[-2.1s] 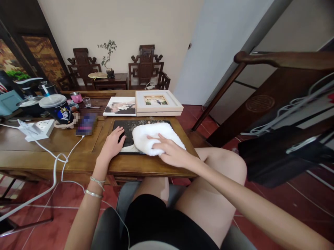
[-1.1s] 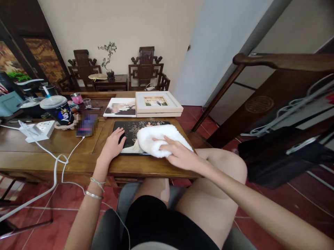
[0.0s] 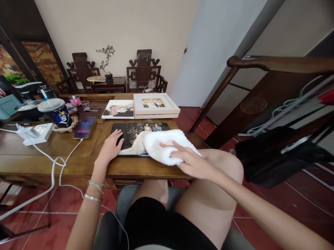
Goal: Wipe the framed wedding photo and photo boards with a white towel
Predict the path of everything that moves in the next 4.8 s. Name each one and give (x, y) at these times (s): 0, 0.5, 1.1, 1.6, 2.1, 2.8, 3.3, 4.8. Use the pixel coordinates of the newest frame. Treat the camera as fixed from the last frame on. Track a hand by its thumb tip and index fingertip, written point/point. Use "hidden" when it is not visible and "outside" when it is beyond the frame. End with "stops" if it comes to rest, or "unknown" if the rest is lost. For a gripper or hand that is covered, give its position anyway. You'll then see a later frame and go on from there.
white fluffy towel: (168, 147) (163, 121) (166, 148) (155, 122) (158, 151) (147, 130) (147, 140) (136, 139)
left hand: (123, 139)/(124, 133) (123, 139)/(124, 133) (123, 139)/(125, 133) (123, 138)/(123, 131) (122, 138)/(123, 132) (122, 138)/(123, 131) (120, 138)/(122, 131) (115, 131)/(117, 123)
right hand: (181, 164)/(171, 167) (166, 130)/(160, 133) (181, 166)/(170, 168) (156, 133)/(148, 133) (169, 169)/(156, 173) (147, 141)/(136, 141) (151, 156)/(137, 153) (133, 155)/(122, 154)

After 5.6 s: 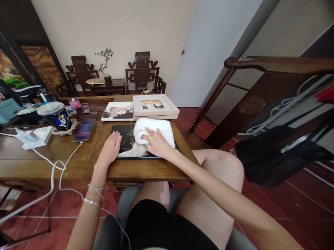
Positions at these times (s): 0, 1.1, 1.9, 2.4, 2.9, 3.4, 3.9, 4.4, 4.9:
white fluffy towel: (153, 132) (139, 126) (161, 125) (157, 136) (167, 129) (169, 139) (165, 126) (175, 149) (163, 123)
right hand: (150, 144)/(140, 140) (134, 133)/(126, 131) (160, 134)/(152, 135) (164, 147)/(154, 149) (171, 142)/(159, 140) (178, 154)/(166, 155) (168, 137)/(158, 137) (187, 167)/(179, 170) (165, 133)/(158, 134)

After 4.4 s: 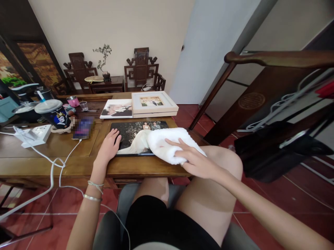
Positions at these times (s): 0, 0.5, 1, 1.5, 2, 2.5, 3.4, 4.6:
white fluffy towel: (173, 145) (162, 120) (173, 148) (160, 120) (164, 150) (147, 122) (140, 122) (131, 141)
left hand: (120, 136)/(120, 132) (121, 136)/(120, 132) (121, 136)/(121, 132) (121, 136)/(121, 132) (120, 137)/(120, 131) (121, 138)/(121, 131) (120, 138)/(120, 132) (108, 128)/(113, 122)
right hand: (185, 163)/(177, 166) (164, 130)/(157, 131) (186, 168)/(176, 171) (160, 131)/(151, 131) (170, 169)/(154, 169) (144, 131)/(136, 128) (136, 132)/(129, 128) (132, 157)/(120, 158)

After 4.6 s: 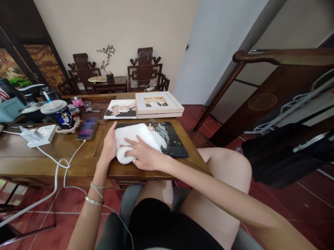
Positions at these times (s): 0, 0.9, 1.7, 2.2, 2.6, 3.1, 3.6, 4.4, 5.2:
white fluffy towel: (136, 142) (136, 123) (173, 147) (147, 128) (168, 146) (145, 137) (210, 93) (227, 119) (176, 135)
large dark wedding photo board with white back and stand: (149, 140) (149, 140) (149, 140) (149, 140) (149, 140) (147, 137) (160, 110) (151, 135) (146, 140)
left hand: (112, 129)/(117, 122) (126, 136)/(128, 133) (125, 139)/(126, 133) (122, 138)/(125, 132) (123, 139)/(118, 129) (100, 119)/(103, 116) (127, 134)/(123, 129) (118, 126)/(117, 131) (128, 139)/(119, 133)
right hand: (136, 159)/(124, 160) (134, 130)/(126, 130) (183, 166)/(168, 166) (144, 139)/(135, 136) (180, 166)/(166, 167) (136, 158)/(130, 152) (173, 105)/(179, 111) (217, 121)/(229, 120) (178, 149)/(165, 147)

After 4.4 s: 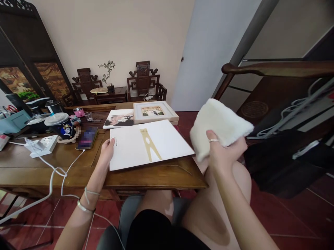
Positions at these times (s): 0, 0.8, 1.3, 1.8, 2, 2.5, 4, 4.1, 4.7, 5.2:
white fluffy towel: (217, 129) (171, 144) (170, 143) (169, 143) (168, 143) (167, 141) (169, 158) (164, 152) (152, 150) (147, 139)
left hand: (116, 136)/(115, 140) (125, 148)/(117, 143) (126, 151)/(115, 139) (125, 150)/(114, 139) (125, 151)/(116, 143) (130, 150)/(124, 141) (124, 150)/(124, 143) (124, 151)/(123, 143) (122, 149)/(124, 142) (121, 148)/(123, 142)
right hand: (207, 131)/(219, 130) (174, 158)/(162, 156) (173, 156)/(162, 156) (173, 157)/(160, 155) (173, 157)/(159, 155) (172, 154)/(159, 153) (183, 178)/(167, 181) (176, 168)/(160, 169) (154, 167)/(141, 166) (147, 149)/(137, 147)

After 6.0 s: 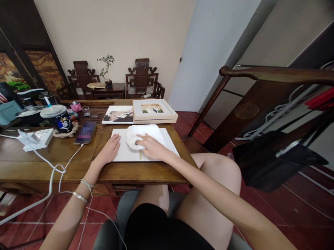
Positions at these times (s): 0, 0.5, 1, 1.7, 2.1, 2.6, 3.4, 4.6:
white fluffy towel: (145, 137) (143, 152) (139, 133) (142, 137) (127, 128) (166, 131) (164, 130) (167, 140)
right hand: (145, 148)/(134, 146) (142, 166)/(130, 165) (136, 144)/(128, 141) (144, 147)/(133, 147) (123, 132)/(115, 134) (167, 140)/(158, 141) (164, 139)/(157, 140) (170, 154)/(159, 153)

